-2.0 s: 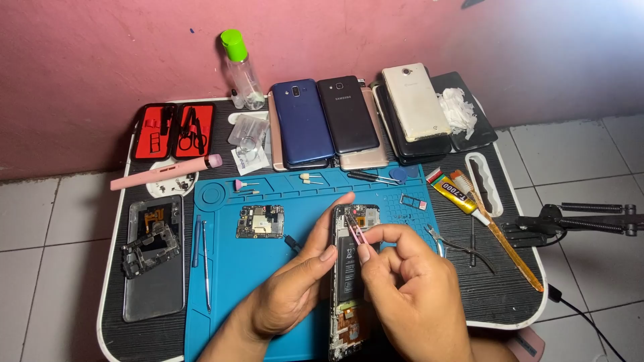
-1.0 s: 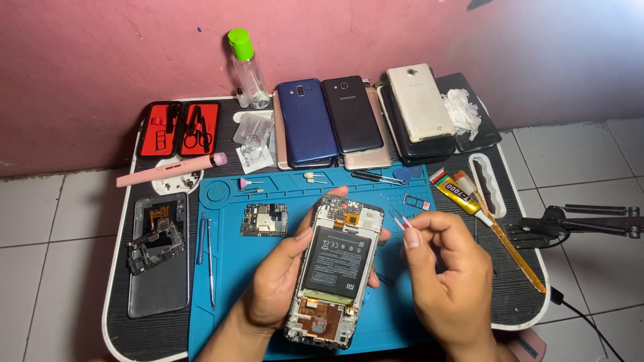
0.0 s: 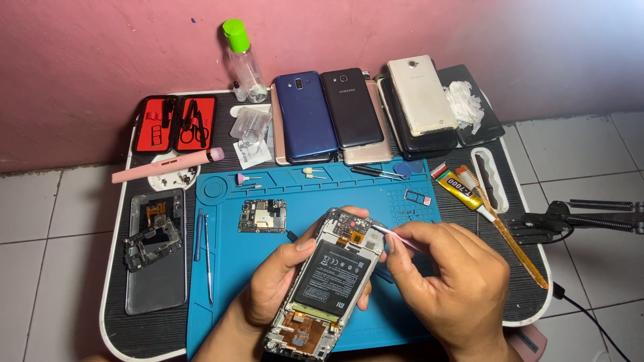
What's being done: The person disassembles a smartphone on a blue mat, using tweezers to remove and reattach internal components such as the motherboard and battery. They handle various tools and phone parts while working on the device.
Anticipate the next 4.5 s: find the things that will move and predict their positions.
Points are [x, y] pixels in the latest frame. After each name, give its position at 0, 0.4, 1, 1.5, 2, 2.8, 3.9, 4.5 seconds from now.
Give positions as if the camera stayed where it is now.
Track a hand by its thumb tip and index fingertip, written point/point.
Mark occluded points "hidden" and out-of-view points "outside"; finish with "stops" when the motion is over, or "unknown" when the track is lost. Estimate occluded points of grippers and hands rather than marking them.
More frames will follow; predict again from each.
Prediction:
pink tweezers: [404, 242] [407, 243] [410, 245] [412, 246] [409, 247] [372, 276] [410, 229] [400, 234]
left hand: [315, 242]/[365, 215] [317, 241]/[374, 217] [321, 236]/[379, 227] [316, 236]/[374, 225] [316, 241]/[375, 225] [325, 245]/[376, 221] [317, 237]/[378, 220] [313, 236]/[378, 225]
right hand: [392, 234]/[396, 239] [398, 236]/[399, 238] [397, 242]/[398, 242] [400, 243]/[402, 245] [395, 243]/[399, 245] [362, 286]/[353, 240] [419, 234]/[411, 229] [407, 239]/[401, 229]

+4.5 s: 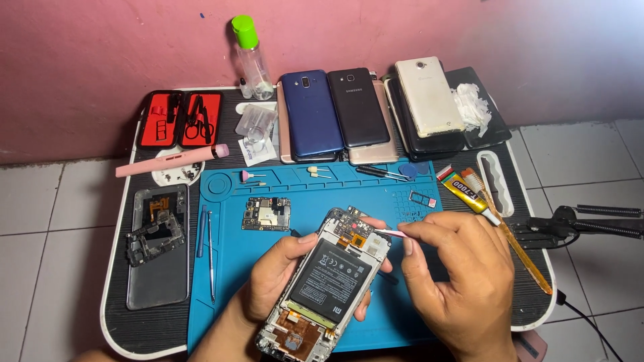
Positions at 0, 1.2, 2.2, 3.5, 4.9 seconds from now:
opened smartphone frame with battery: [324, 288] [321, 289] [324, 296] [299, 252] [369, 229]
pink tweezers: [402, 235] [400, 275] [416, 299] [422, 231] [458, 214]
left hand: [315, 235]/[381, 226] [301, 288]/[375, 245] [322, 294]/[387, 253] [263, 205]/[315, 163] [259, 194]/[329, 202]
right hand: [410, 240]/[404, 229] [405, 276]/[408, 261] [376, 277]/[382, 272] [409, 232]/[412, 220] [424, 221]/[431, 199]

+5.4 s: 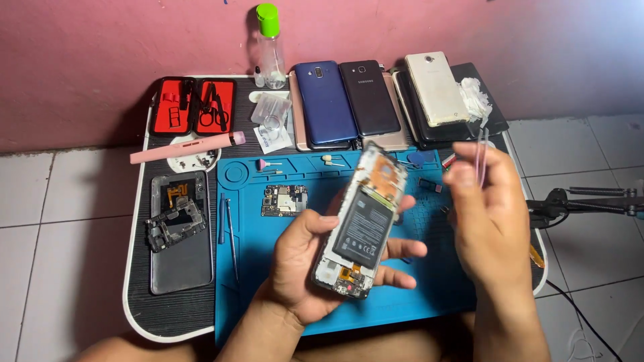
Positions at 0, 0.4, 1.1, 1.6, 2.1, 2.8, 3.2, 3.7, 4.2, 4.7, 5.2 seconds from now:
opened smartphone frame with battery: [362, 221] [319, 229] [316, 225] [318, 224] [317, 222] [300, 218] [297, 218] [306, 219] [321, 225] [322, 226] [324, 231]
pink tweezers: [481, 164] [410, 300] [405, 299] [417, 297] [408, 302] [382, 307] [378, 307] [373, 314] [376, 314] [369, 309] [350, 301]
left hand: [337, 217]/[396, 185] [292, 216]/[323, 190] [290, 212]/[336, 186] [291, 214]/[330, 177] [293, 215]/[340, 177] [293, 222]/[328, 174] [291, 226]/[323, 174] [300, 232]/[339, 183] [307, 227]/[355, 190] [306, 222]/[353, 193] [306, 225]/[357, 200]
right hand: [462, 167]/[457, 149] [408, 312]/[406, 282] [385, 303]/[381, 290] [403, 297]/[399, 295] [389, 302]/[390, 299] [364, 305]/[366, 306] [361, 303]/[363, 298] [353, 310]/[354, 313] [359, 314]/[358, 309] [357, 309]/[357, 298] [354, 298]/[357, 306]

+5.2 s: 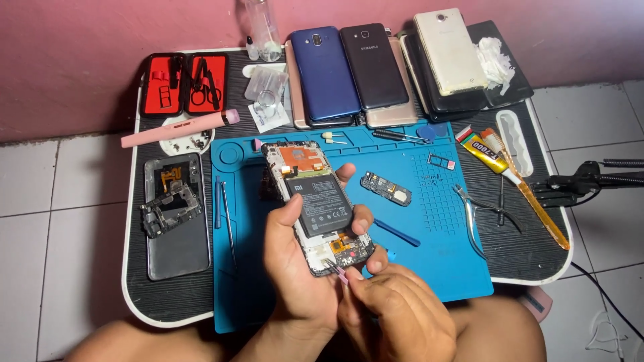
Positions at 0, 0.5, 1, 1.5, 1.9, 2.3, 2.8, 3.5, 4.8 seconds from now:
opened smartphone frame with battery: [317, 205] [321, 203] [312, 192] [298, 193] [295, 192] [297, 190] [283, 199] [285, 192] [296, 197]
pink tweezers: [344, 279] [343, 277] [372, 282] [370, 285] [373, 287] [376, 287] [361, 287] [375, 285] [383, 287]
left hand: [297, 199]/[354, 172] [301, 196]/[358, 173] [295, 188]/[347, 158] [285, 198]/[331, 156] [277, 193]/[330, 152] [288, 198]/[332, 153] [273, 204]/[308, 165] [279, 204]/[314, 152] [277, 196]/[319, 161]
right hand: [348, 275]/[352, 283] [347, 276]/[349, 276] [354, 281]/[355, 272] [353, 282]/[354, 272] [355, 283]/[355, 277] [355, 283]/[353, 282] [345, 275]/[350, 266] [354, 281]/[353, 279] [367, 281]/[365, 272]

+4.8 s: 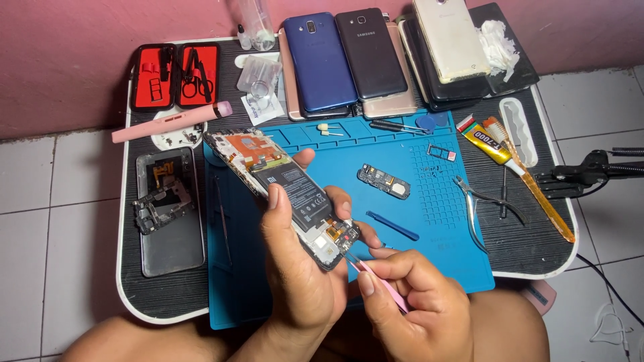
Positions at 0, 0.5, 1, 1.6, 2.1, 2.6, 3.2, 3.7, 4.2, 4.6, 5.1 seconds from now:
opened smartphone frame with battery: [291, 194] [301, 191] [315, 183] [340, 166] [340, 171] [335, 170] [331, 170] [327, 167] [339, 176] stops
pink tweezers: [382, 285] [376, 285] [419, 226] [404, 221] [403, 227] [426, 229] [404, 226] [405, 229] [411, 247] [409, 251] [400, 253]
left hand: [270, 193]/[314, 156] [275, 186]/[334, 155] [276, 176]/[325, 129] [310, 181]/[374, 149] [333, 188]/[357, 161] [324, 190]/[352, 157] [319, 186]/[350, 153] [354, 228]/[333, 143] [370, 235]/[359, 151] [369, 236]/[370, 156] [355, 220]/[375, 160]
right hand: [366, 279]/[364, 269] [359, 279]/[358, 270] [424, 233]/[419, 224] [417, 223]/[405, 212] [405, 228]/[399, 224] [409, 229]/[406, 223] [417, 230]/[413, 224] [412, 236]/[407, 222] [401, 244]/[404, 229] [400, 247]/[403, 234] [390, 248]/[395, 237]

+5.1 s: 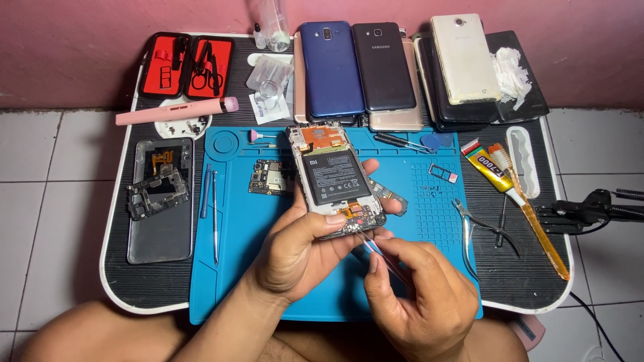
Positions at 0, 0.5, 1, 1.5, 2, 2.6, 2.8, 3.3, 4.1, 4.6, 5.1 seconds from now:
opened smartphone frame with battery: [335, 179] [333, 176] [331, 176] [336, 168] [334, 161] [346, 162] [348, 165] [343, 158] [345, 161] [323, 156] [330, 167]
pink tweezers: [385, 259] [385, 261] [387, 262] [415, 227] [463, 242] [442, 219] [440, 224] [444, 227] [431, 220] [444, 241] [425, 264]
left hand: [343, 220]/[371, 164] [347, 212]/[370, 161] [344, 209]/[371, 160] [336, 190]/[345, 140] [356, 206]/[337, 149] [358, 200]/[354, 154] [361, 200]/[359, 157] [361, 198]/[351, 151] [361, 208]/[353, 160] [346, 203]/[330, 137] [353, 225]/[327, 139]
right hand: [376, 254]/[382, 244] [375, 256]/[378, 248] [378, 255]/[381, 249] [420, 239]/[430, 213] [450, 243]/[441, 224] [460, 215]/[426, 213] [437, 221]/[422, 218] [435, 220]/[425, 213] [427, 213]/[416, 213] [431, 235]/[434, 227] [400, 250]/[414, 244]

